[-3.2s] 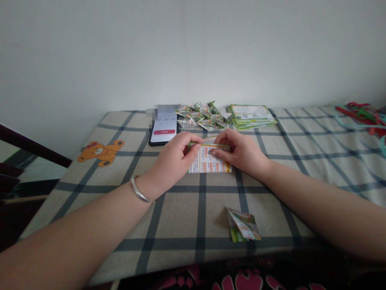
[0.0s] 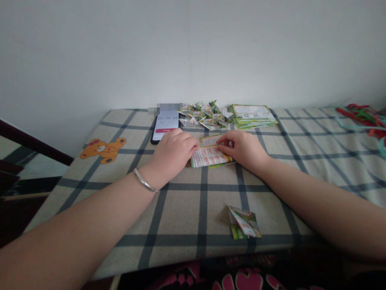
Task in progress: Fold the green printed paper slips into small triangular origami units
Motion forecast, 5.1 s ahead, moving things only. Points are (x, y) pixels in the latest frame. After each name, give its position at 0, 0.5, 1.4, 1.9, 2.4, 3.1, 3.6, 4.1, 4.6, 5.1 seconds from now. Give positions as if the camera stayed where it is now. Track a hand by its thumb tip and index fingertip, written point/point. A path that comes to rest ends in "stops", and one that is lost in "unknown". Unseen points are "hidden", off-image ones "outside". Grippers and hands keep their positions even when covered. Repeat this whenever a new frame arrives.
left hand: (197, 147)/(195, 149) (197, 148)/(197, 146) (193, 160)/(203, 159) (192, 160)/(203, 161) (195, 167)/(206, 164) (194, 172)/(211, 171) (192, 171)/(207, 172) (192, 169)/(203, 172) (192, 168)/(202, 175) (190, 167)/(201, 176)
right hand: (219, 148)/(218, 146) (218, 147)/(218, 145) (219, 147)/(217, 146) (218, 154)/(214, 155) (221, 170)/(211, 168) (220, 169)/(213, 168) (220, 169)/(211, 171) (219, 170)/(212, 171) (224, 170)/(219, 173) (231, 169)/(224, 173)

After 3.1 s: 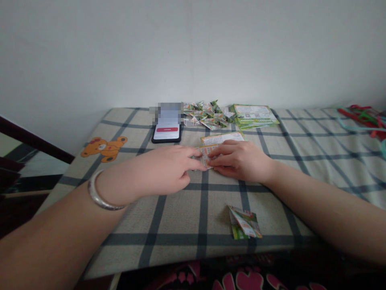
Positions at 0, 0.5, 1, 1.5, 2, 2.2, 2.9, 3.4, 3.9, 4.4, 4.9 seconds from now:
left hand: (189, 171)/(206, 170) (187, 170)/(203, 172) (187, 169)/(198, 172) (187, 167)/(198, 175) (185, 167)/(196, 176) (185, 167)/(194, 177) (183, 167)/(191, 178) (187, 168)/(186, 171) (191, 168)/(190, 166) (197, 170)/(192, 165) (194, 163)/(191, 165)
right hand: (216, 169)/(208, 168) (215, 169)/(207, 171) (215, 170)/(208, 171) (220, 170)/(215, 173) (227, 169)/(220, 173) (229, 169)/(223, 173) (238, 166)/(232, 171) (239, 163)/(232, 169) (229, 166)/(222, 163) (225, 161)/(222, 161) (220, 165)/(217, 159)

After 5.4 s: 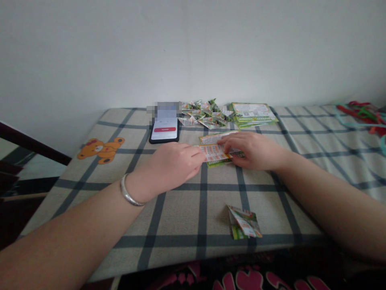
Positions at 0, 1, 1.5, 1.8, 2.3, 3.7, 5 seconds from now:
left hand: (198, 163)/(196, 163) (204, 165)/(208, 164) (203, 168)/(211, 166) (202, 168)/(210, 165) (197, 168)/(215, 167) (194, 168)/(213, 170) (194, 166)/(207, 159)
right hand: (233, 155)/(225, 153) (232, 161)/(223, 163) (234, 162)/(227, 164) (233, 161)/(229, 163) (228, 154)/(226, 155) (214, 150)/(214, 152) (220, 162)/(215, 156)

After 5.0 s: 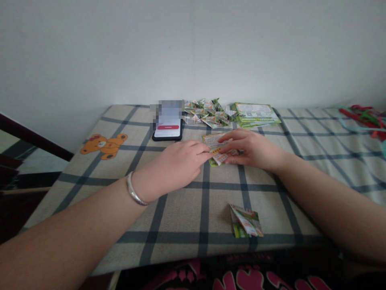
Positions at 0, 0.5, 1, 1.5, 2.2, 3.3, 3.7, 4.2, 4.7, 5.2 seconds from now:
green and orange printed paper slip: (218, 156) (220, 155) (220, 154) (214, 153) stops
left hand: (199, 163)/(212, 157) (203, 164)/(212, 158) (205, 160)/(211, 157) (199, 154)/(207, 149) (205, 150)/(209, 146) (203, 148)/(211, 143) (204, 151)/(209, 146) (206, 147)/(206, 143) stops
right hand: (225, 161)/(220, 154) (228, 158)/(228, 154) (229, 156)/(226, 151) (227, 156)/(219, 153) (224, 159)/(216, 155) (222, 150)/(222, 149) (220, 151)/(221, 150) (220, 149)/(225, 144) (221, 148)/(226, 147) (222, 147)/(227, 147)

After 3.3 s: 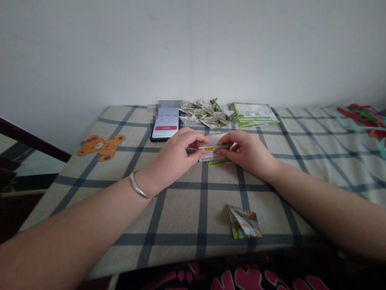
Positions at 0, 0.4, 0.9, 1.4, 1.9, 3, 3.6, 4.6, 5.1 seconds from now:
green and orange printed paper slip: (210, 153) (209, 155) (208, 152) (209, 153) (210, 154) (211, 155) (215, 158) stops
left hand: (199, 149)/(208, 144) (201, 152)/(206, 147) (203, 148)/(203, 144) (204, 149)/(203, 146) (204, 148)/(204, 145) (202, 147)/(202, 149) (203, 153)/(203, 154) (207, 159)/(206, 160) (201, 164)/(210, 165)

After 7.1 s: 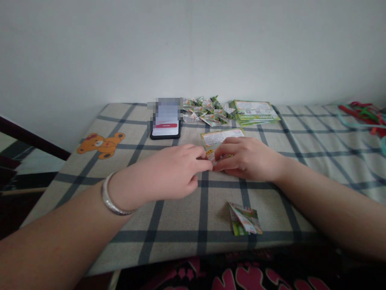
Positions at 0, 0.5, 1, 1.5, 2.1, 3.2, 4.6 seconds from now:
green and orange printed paper slip: (212, 158) (213, 157) (214, 158) (215, 157) (216, 156) (212, 157) (215, 147)
left hand: (196, 174)/(204, 173) (194, 174)/(205, 174) (192, 170)/(209, 172) (193, 169)/(209, 171) (194, 167)/(208, 166) (195, 164)/(203, 165) (202, 147)/(210, 144)
right hand: (222, 170)/(213, 172) (227, 163)/(214, 169) (234, 157)/(220, 165) (241, 154)/(228, 160) (246, 150)/(236, 157) (222, 160)/(221, 158) (229, 146)/(225, 148)

